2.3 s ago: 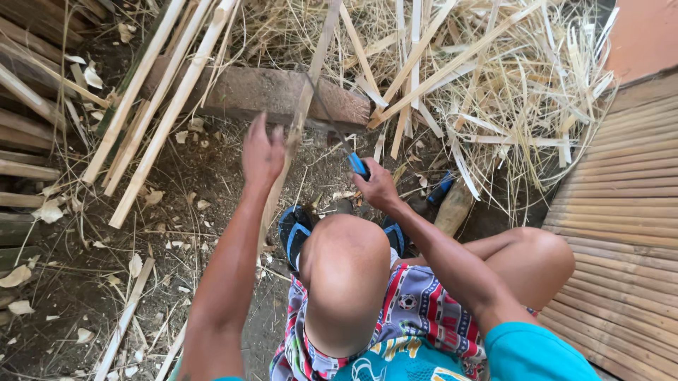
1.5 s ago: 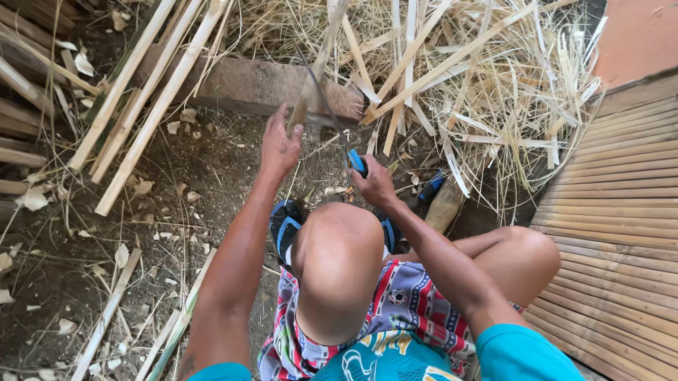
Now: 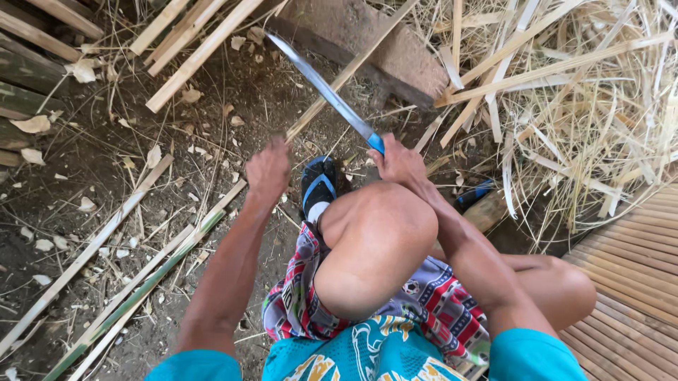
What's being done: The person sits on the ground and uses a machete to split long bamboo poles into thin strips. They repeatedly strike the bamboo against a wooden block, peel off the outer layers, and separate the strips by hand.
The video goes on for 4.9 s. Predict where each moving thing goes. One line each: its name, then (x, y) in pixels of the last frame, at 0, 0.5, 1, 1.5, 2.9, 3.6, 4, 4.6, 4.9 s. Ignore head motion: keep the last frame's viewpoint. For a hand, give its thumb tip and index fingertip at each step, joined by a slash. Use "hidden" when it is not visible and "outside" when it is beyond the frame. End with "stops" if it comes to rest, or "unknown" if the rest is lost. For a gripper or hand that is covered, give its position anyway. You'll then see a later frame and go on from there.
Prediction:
machete with blue handle: (328, 93) (308, 127) (376, 57) (315, 143) (328, 113) (425, 59) (317, 140) (343, 85) (370, 65)
long bamboo strip: (288, 135) (306, 137) (287, 156) (307, 144) (291, 156) (291, 164) (301, 154) (323, 119) (282, 159)
left hand: (285, 151)/(280, 147) (302, 152)/(299, 154) (290, 167)/(281, 164) (297, 157)/(295, 163) (294, 164)/(281, 168) (296, 165)/(294, 174) (298, 157)/(300, 168) (327, 121)/(330, 124) (284, 169)/(279, 157)
right hand: (373, 149)/(387, 141) (361, 159)/(380, 152) (406, 112)/(422, 113) (373, 166)/(387, 160) (368, 158)/(386, 155) (439, 102)/(455, 108) (386, 154)/(398, 142) (387, 131)/(404, 133) (406, 115)/(423, 116)

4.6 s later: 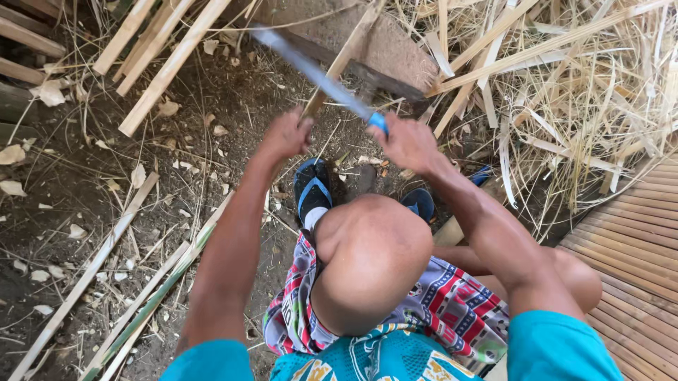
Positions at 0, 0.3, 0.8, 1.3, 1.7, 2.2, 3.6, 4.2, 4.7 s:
machete with blue handle: (323, 81) (350, 57) (300, 116) (295, 147) (371, 50) (416, 33) (302, 134) (334, 80) (383, 55)
long bamboo strip: (305, 119) (265, 165) (305, 122) (283, 152) (263, 174) (248, 189) (276, 174) (330, 106) (320, 118)
left hand: (310, 121)/(314, 123) (269, 176)/(263, 162) (303, 135)/(304, 134) (282, 160)/(272, 164) (266, 184)/(254, 179) (247, 199)/(244, 208) (269, 186)/(266, 179) (332, 117)/(321, 111) (331, 140)/(315, 100)
right hand: (373, 128)/(392, 127) (392, 110)/(411, 108) (366, 147)/(383, 136) (361, 156)/(380, 143) (405, 103)/(421, 107) (426, 85)/(443, 84) (375, 157)/(390, 150) (384, 136)/(400, 133) (409, 108)/(423, 109)

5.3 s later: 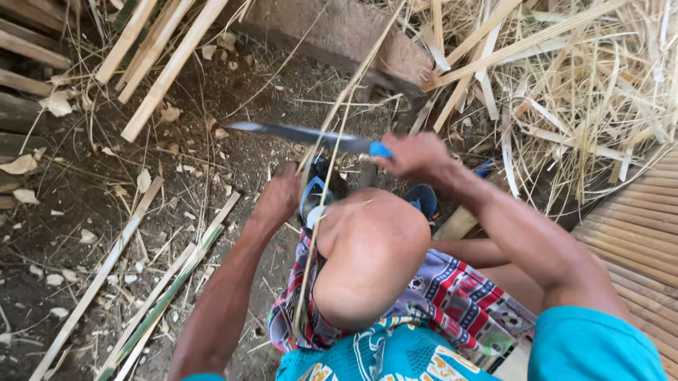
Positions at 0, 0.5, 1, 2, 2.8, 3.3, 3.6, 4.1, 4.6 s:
machete with blue handle: (316, 137) (317, 126) (446, 36) (303, 153) (379, 55) (411, 39) (406, 47) (421, 38) (321, 148)
long bamboo strip: (301, 167) (295, 157) (272, 177) (293, 166) (319, 129) (276, 171) (314, 125) (282, 164) (294, 170)
left hand: (297, 175)/(291, 167) (298, 159)/(297, 172) (271, 188)/(262, 186) (292, 176)/(291, 183) (335, 112)/(336, 124) (275, 186)/(273, 186) (324, 119)/(334, 122) (280, 184)/(277, 175) (283, 194)/(278, 184)
right hand: (382, 159)/(398, 150) (379, 147)/(398, 138) (453, 73)/(471, 82) (375, 168)/(385, 158) (417, 109)/(428, 103) (429, 77)/(446, 80) (417, 80)/(431, 83) (435, 80)/(454, 84) (392, 161)/(402, 141)

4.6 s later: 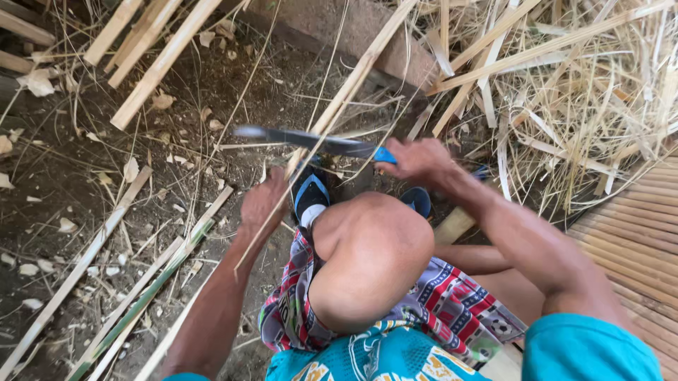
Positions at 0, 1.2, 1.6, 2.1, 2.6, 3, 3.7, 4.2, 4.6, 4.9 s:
machete with blue handle: (320, 143) (352, 84) (331, 111) (423, 50) (399, 51) (499, 43) (421, 63) (334, 127) (393, 56) (417, 53)
long bamboo strip: (291, 164) (280, 158) (280, 165) (310, 126) (282, 176) (266, 183) (297, 162) (292, 161) (287, 174) (292, 173)
left hand: (280, 188)/(274, 177) (270, 171)/(273, 160) (270, 181)/(268, 169) (323, 128)/(317, 98) (278, 192)/(273, 193) (257, 199)/(258, 201) (298, 177)/(287, 166) (290, 171)/(282, 171) (285, 186)/(280, 183) (294, 180)/(289, 186)
right hand: (392, 160)/(402, 140) (400, 143)/(414, 145) (389, 144)/(405, 141) (437, 109)/(452, 114) (431, 119)/(449, 120) (499, 82)/(502, 95) (436, 118)/(452, 118) (387, 162)/(403, 154) (422, 116)/(443, 113) (432, 118)/(445, 115)

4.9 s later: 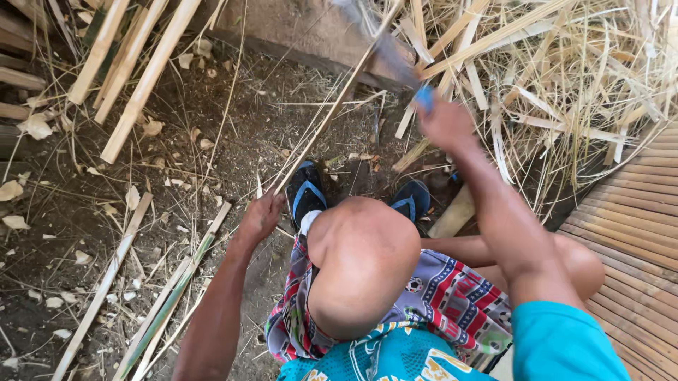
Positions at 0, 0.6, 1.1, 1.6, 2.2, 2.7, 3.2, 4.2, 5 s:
machete with blue handle: (388, 49) (421, 44) (397, 39) (418, 24) (351, 59) (373, 49) (352, 54) (418, 36) (473, 15)
long bamboo strip: (282, 185) (313, 120) (277, 184) (266, 183) (275, 180) (282, 177) (264, 185) (296, 167) (268, 189)
left hand: (284, 192)/(281, 198) (339, 90)/(348, 92) (275, 196)/(271, 187) (257, 202)/(255, 193) (274, 185)/(268, 185) (276, 191)/(274, 181) (252, 206)/(252, 195) (292, 188)/(284, 163) (265, 201)/(266, 202)
right hand: (413, 113)/(427, 107) (432, 90)/(443, 99) (427, 84)/(451, 81) (431, 71)/(453, 68) (392, 112)/(414, 107) (404, 107)/(423, 106) (400, 113)/(416, 107) (436, 82)/(455, 87) (463, 53)/(473, 59)

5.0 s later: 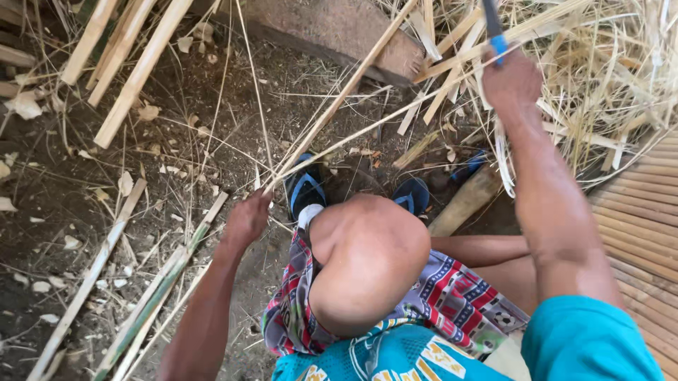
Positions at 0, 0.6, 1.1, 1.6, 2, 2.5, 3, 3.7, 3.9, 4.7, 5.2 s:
machete with blue handle: (493, 23) (455, 33) (347, 69) (344, 72) (327, 109) (403, 47) (439, 29) (336, 66) (315, 96) (297, 138) (438, 36)
long bamboo strip: (272, 184) (281, 173) (289, 162) (280, 168) (279, 167) (293, 134) (263, 176) (271, 165) (270, 164) (289, 160) (254, 186)
left hand: (269, 196)/(269, 197) (285, 188)/(277, 176) (287, 176)/(281, 174) (280, 177)/(282, 185) (282, 171)/(279, 175) (294, 134)/(290, 136) (263, 178)/(262, 177) (272, 170)/(271, 168) (269, 173)/(269, 171) (277, 164)/(278, 153) (243, 198)/(242, 189)
right hand: (480, 61)/(488, 68) (462, 76)/(483, 74) (380, 139)/(400, 137) (385, 131)/(401, 131) (377, 151)/(395, 145) (419, 97)/(435, 101) (442, 69)/(465, 77) (382, 126)/(402, 125) (375, 135)/(389, 133) (359, 167)/(374, 156) (436, 74)/(451, 75)

